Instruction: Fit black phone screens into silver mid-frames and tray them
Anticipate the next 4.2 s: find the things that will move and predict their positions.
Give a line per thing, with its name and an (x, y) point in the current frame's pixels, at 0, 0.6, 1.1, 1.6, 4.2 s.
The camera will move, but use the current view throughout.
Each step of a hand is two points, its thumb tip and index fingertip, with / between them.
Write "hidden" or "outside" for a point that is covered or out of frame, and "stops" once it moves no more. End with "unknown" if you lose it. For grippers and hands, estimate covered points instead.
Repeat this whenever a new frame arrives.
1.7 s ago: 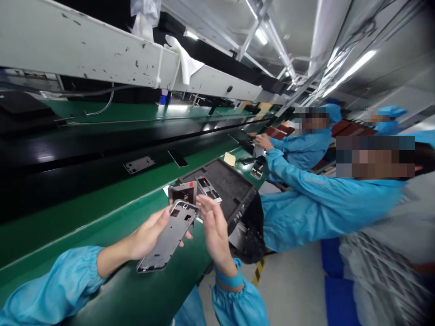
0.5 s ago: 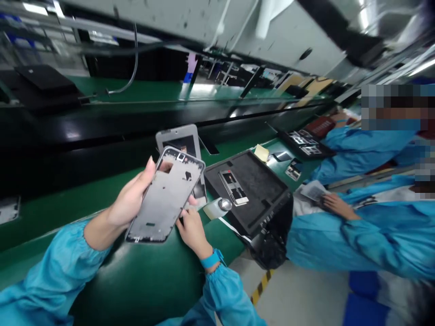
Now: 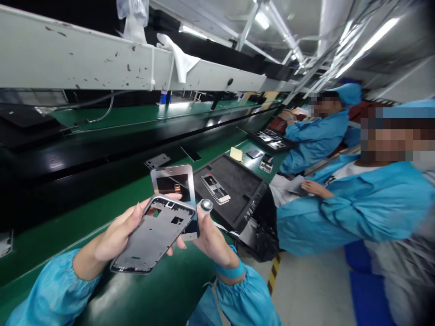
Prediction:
silver phone mid-frame: (152, 235) (146, 243) (145, 200) (144, 202) (146, 209)
black phone screen: (175, 188) (217, 211) (190, 216) (180, 224) (146, 210)
left hand: (144, 199)/(181, 196) (112, 199)/(165, 190) (120, 177)/(134, 152) (124, 194)/(131, 161) (134, 169)/(149, 175)
right hand: (205, 211)/(167, 202) (229, 229)/(197, 221) (192, 256)/(188, 212) (186, 262)/(179, 220) (177, 224)/(168, 236)

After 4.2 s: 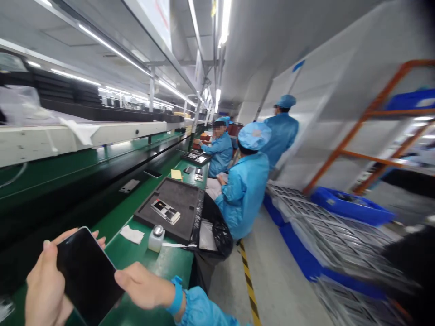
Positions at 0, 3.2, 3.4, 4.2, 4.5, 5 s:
silver phone mid-frame: (87, 274) (137, 186) stops
black phone screen: (87, 276) (137, 186) stops
silver phone mid-frame: (129, 186) (136, 173) (135, 180) (128, 224) (123, 250) (84, 236)
black phone screen: (166, 211) (168, 209) (171, 205) (109, 221) (113, 221) (69, 214)
clear film with red tab: hidden (158, 201) (164, 194) (115, 206) (122, 206) (140, 230)
left hand: (58, 233)/(82, 232) (128, 169)/(121, 168) unknown
right hand: (116, 271)/(117, 293) (173, 214)/(174, 213) (177, 203)/(179, 208) (132, 225)/(121, 211) (133, 217)/(123, 209) (134, 237)/(137, 246)

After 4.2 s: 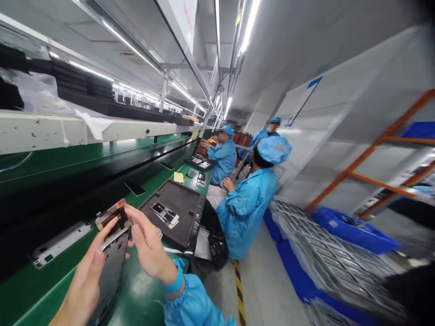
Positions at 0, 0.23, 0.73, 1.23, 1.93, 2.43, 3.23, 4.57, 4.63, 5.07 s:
silver phone mid-frame: (129, 222) (123, 250) (82, 232) (69, 243) (87, 288) (78, 295) (60, 262) (89, 268) (91, 273) (104, 295)
black phone screen: (113, 220) (116, 221) (77, 207) (58, 209) (155, 243) (161, 255) (127, 264) (89, 266) (91, 273) (104, 296)
clear film with red tab: (120, 205) (126, 206) (146, 232) (112, 288) hidden hidden hidden hidden hidden hidden
right hand: (135, 226)/(124, 210) (137, 219)/(127, 209) (135, 239)/(137, 248) (108, 288)/(113, 288) (166, 246)/(137, 259) (162, 293)/(148, 254) (135, 301)/(124, 259) (101, 264)/(106, 229) (116, 242)/(111, 225) (124, 237)/(126, 273)

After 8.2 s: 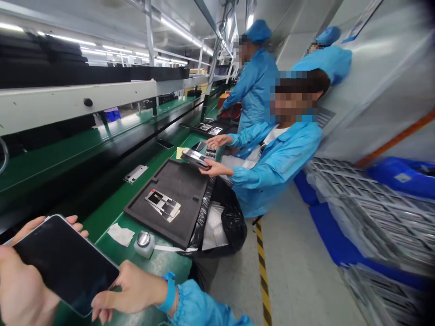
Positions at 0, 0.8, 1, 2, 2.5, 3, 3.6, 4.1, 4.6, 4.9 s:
silver phone mid-frame: (67, 264) (109, 199) (114, 191) stops
black phone screen: (67, 264) (109, 199) (114, 191) stops
silver phone mid-frame: (136, 173) (136, 173) (136, 173) (114, 175) outside outside (75, 315) outside outside outside
black phone screen: (163, 205) (163, 205) (163, 205) (160, 207) (159, 211) (77, 263) (51, 291) outside outside (96, 276)
clear film with red tab: (152, 192) (152, 192) (152, 192) (148, 197) (125, 212) (59, 257) (31, 291) (90, 319) hidden hidden
right hand: (83, 318)/(99, 316) (167, 201)/(166, 203) (157, 224)/(156, 211) (165, 218)/(170, 202) (159, 216)/(169, 211) (104, 282)/(112, 271) (54, 274)/(68, 277) (95, 309)/(98, 312) unknown

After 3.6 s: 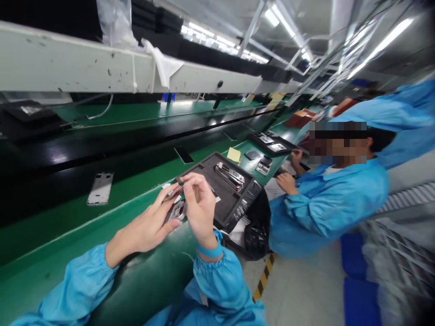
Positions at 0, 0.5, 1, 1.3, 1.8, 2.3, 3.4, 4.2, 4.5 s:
silver phone mid-frame: (175, 213) (116, 201) (136, 228) (135, 229) (117, 196) (120, 196) (130, 199) (145, 192) (152, 202)
black phone screen: (174, 191) (129, 161) (144, 171) (191, 198) (161, 212) (151, 201) (140, 195) (147, 192) (156, 204)
clear film with red tab: (182, 182) (154, 227) hidden hidden hidden hidden hidden hidden hidden
left hand: (180, 224)/(186, 192) (86, 161)/(134, 157) (106, 180)/(158, 177) (101, 181)/(155, 173) (92, 163)/(118, 155) (98, 175)/(118, 160) (130, 191)/(129, 172) (144, 206)/(150, 169) (105, 202)/(135, 157)
right hand: (186, 182)/(184, 189) (150, 225)/(151, 228) unknown

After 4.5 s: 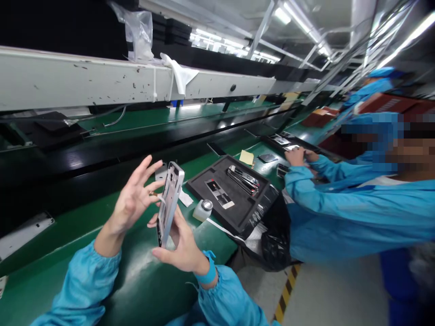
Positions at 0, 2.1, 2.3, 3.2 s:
silver phone mid-frame: (169, 205) (138, 226) (133, 229) (128, 230)
black phone screen: (174, 206) (139, 226) (133, 229) (128, 230)
left hand: (131, 203)/(154, 160) (72, 201)/(114, 191) (39, 204)/(88, 190) (76, 201)/(97, 184)
right hand: (144, 254)/(161, 198) (147, 213)/(136, 215) (140, 253)/(132, 262) unknown

